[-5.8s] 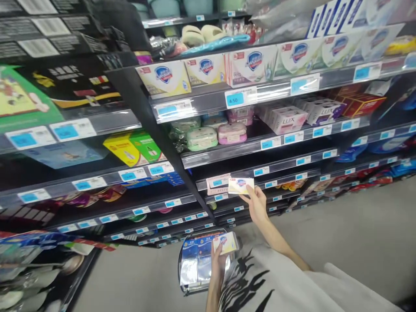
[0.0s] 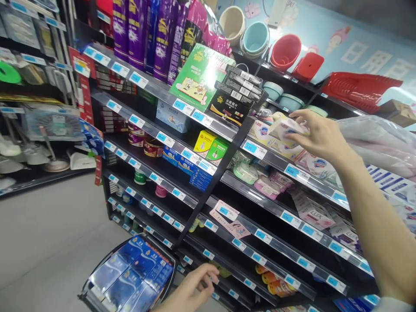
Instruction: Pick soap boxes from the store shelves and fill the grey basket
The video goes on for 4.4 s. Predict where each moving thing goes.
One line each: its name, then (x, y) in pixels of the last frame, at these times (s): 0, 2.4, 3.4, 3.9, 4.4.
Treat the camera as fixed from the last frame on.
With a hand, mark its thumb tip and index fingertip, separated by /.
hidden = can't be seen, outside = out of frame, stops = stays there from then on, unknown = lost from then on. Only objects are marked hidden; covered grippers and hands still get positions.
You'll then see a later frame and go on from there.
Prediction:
white and yellow soap box: (287, 133) (285, 145) (285, 149) (285, 149) hidden
left hand: (215, 286)/(220, 277) outside outside unknown
right hand: (287, 133)/(288, 117) (270, 141)/(279, 132) (269, 137)/(275, 137) (200, 275)/(190, 274) outside

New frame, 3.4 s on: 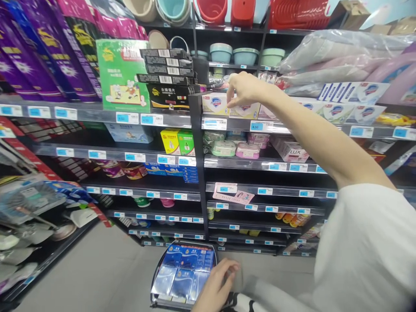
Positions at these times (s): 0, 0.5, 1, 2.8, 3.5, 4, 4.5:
blue mosquito coil box: hidden hidden hidden (205, 257) (202, 264) (189, 274) (186, 268)
right hand: (221, 104)/(229, 101) (223, 243)/(216, 247) (239, 277)/(240, 275) (203, 265)/(207, 264) (205, 269)/(210, 264) (203, 259)/(204, 248) (201, 254)/(203, 254)

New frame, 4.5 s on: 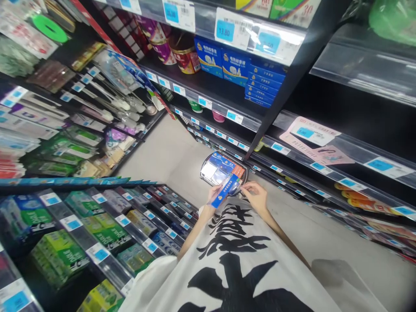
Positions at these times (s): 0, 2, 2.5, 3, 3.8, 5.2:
blue mosquito coil box: (226, 191) (214, 162) (220, 163) (219, 161) (231, 187) (221, 172)

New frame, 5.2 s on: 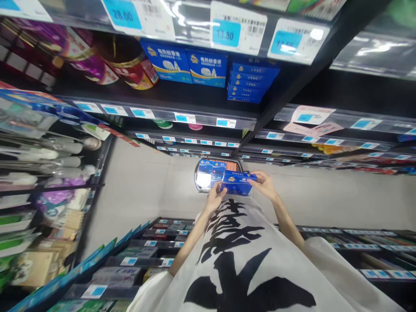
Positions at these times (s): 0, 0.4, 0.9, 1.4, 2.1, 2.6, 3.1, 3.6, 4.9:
blue mosquito coil box: (237, 183) (228, 184) (229, 93) (243, 77) (243, 72) hidden hidden hidden hidden
blue mosquito coil box: hidden hidden hidden hidden hidden (220, 169) (220, 169) (218, 169) (207, 183)
right hand: (248, 181)/(249, 176) (235, 176)/(235, 176) (243, 102)/(239, 100) (260, 53)/(252, 57) (260, 49)/(243, 69) (215, 178)/(214, 170) (221, 172)/(222, 162) (221, 171)/(222, 164) (208, 184)/(210, 185)

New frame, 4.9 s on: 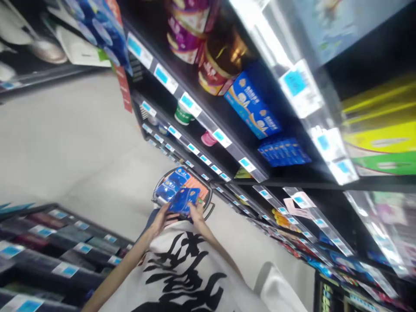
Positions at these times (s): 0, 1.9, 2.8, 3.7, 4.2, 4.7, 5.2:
blue mosquito coil box: (184, 201) (187, 198) (191, 200) (195, 209) (242, 181) (298, 149) (297, 149)
right hand: (187, 203)/(187, 205) (212, 188)/(208, 189) (214, 190)/(209, 190) (209, 200)/(206, 200) unknown

